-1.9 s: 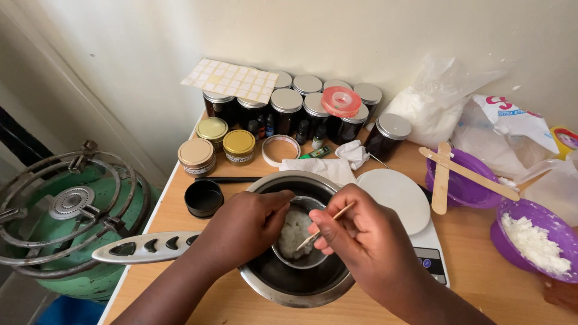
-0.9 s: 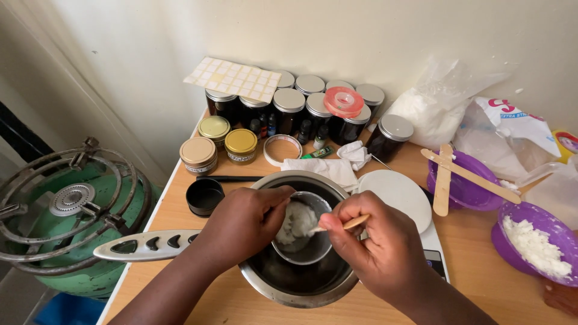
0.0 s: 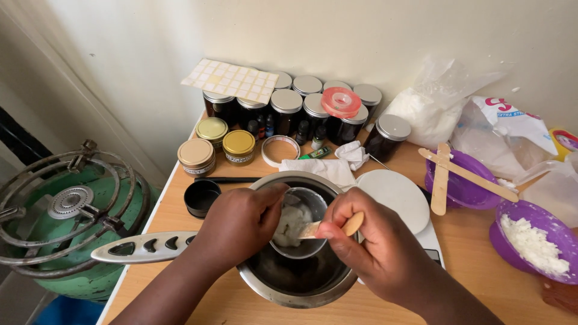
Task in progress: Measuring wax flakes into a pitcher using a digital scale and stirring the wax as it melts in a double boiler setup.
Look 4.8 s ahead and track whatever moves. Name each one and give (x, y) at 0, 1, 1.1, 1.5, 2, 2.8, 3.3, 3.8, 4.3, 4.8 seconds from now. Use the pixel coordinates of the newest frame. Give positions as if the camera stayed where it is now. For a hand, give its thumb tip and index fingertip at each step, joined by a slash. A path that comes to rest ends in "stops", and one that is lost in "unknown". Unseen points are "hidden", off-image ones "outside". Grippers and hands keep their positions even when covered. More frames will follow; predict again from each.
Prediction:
wooden stirring stick: (329, 227) (320, 220) (321, 221) (347, 218) (328, 223) (323, 222) (327, 212) (332, 220) (334, 214) (323, 226)
left hand: (277, 203)/(287, 192) (280, 207)/(293, 195) (280, 206)/(293, 193) (283, 205)/(295, 198) (282, 207)/(294, 195) (279, 208)/(292, 197) (287, 208)/(298, 198) (283, 207)/(296, 194) stops
right hand: (328, 229)/(336, 232) (323, 221)/(314, 222) (324, 220)/(319, 224) (355, 209)/(357, 217) (320, 220)/(329, 224) (323, 213)/(327, 220) (333, 213)/(332, 210) (338, 205)/(334, 217) (339, 217)/(340, 217) (328, 218)/(328, 227)

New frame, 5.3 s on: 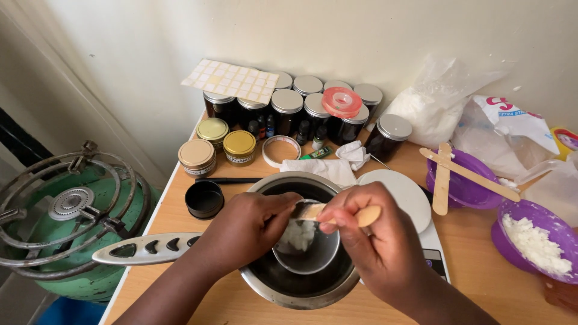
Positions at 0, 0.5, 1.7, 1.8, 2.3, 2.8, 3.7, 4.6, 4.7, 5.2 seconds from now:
wooden stirring stick: (334, 213) (353, 219) (346, 219) (334, 217) (354, 218) (339, 220) (340, 220) (338, 224) (340, 219) (327, 222)
right hand: (342, 217)/(342, 217) (359, 205)/(361, 215) (358, 222)/(360, 223) (340, 222)/(342, 219) (364, 209)/(366, 213) (333, 214)/(343, 218) (338, 218)/(344, 219) (334, 217)/(346, 224) (336, 217)/(346, 218) (337, 218)/(331, 223)

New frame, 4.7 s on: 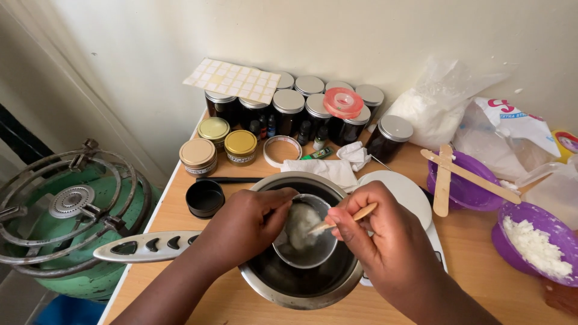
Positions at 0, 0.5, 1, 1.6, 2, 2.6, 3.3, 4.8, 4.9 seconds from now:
wooden stirring stick: (341, 219) (329, 222) (357, 220) (339, 223) (329, 217) (346, 209) (386, 184) (436, 164) (430, 171)
right hand: (337, 218)/(348, 218) (339, 218)/(332, 223) (367, 212)/(368, 216) (336, 219)/(344, 221) (342, 211)/(339, 217) (353, 204)/(354, 207) (419, 155)/(414, 159) (517, 125)/(489, 143) (508, 146)/(489, 142)

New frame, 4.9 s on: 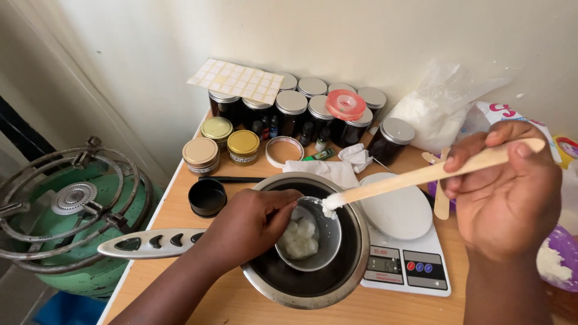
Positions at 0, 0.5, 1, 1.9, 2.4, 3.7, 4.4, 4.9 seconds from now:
wooden stirring stick: (433, 172) (432, 169) (415, 174) (361, 175) (363, 173) (399, 166) (397, 176) (359, 178)
right hand: (511, 148)/(492, 144) (517, 130)/(482, 130) (491, 137)/(458, 135) (380, 138)/(363, 132) (379, 151)/(380, 145) (417, 139)/(420, 135) (419, 160)/(401, 169) (374, 146)/(368, 146)

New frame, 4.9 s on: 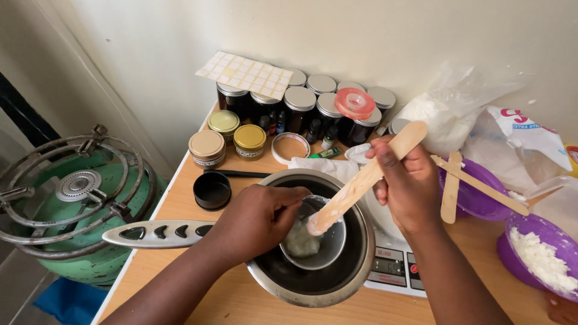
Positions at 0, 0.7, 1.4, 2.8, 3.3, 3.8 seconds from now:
wooden stirring stick: (367, 178) (385, 169) (388, 168) (390, 167) (395, 165) (457, 152)
right hand: (384, 145)/(378, 145) (403, 138)/(396, 138) (408, 137)/(400, 137) (411, 135)/(403, 136) (419, 132)/(412, 134) (499, 126)/(488, 125)

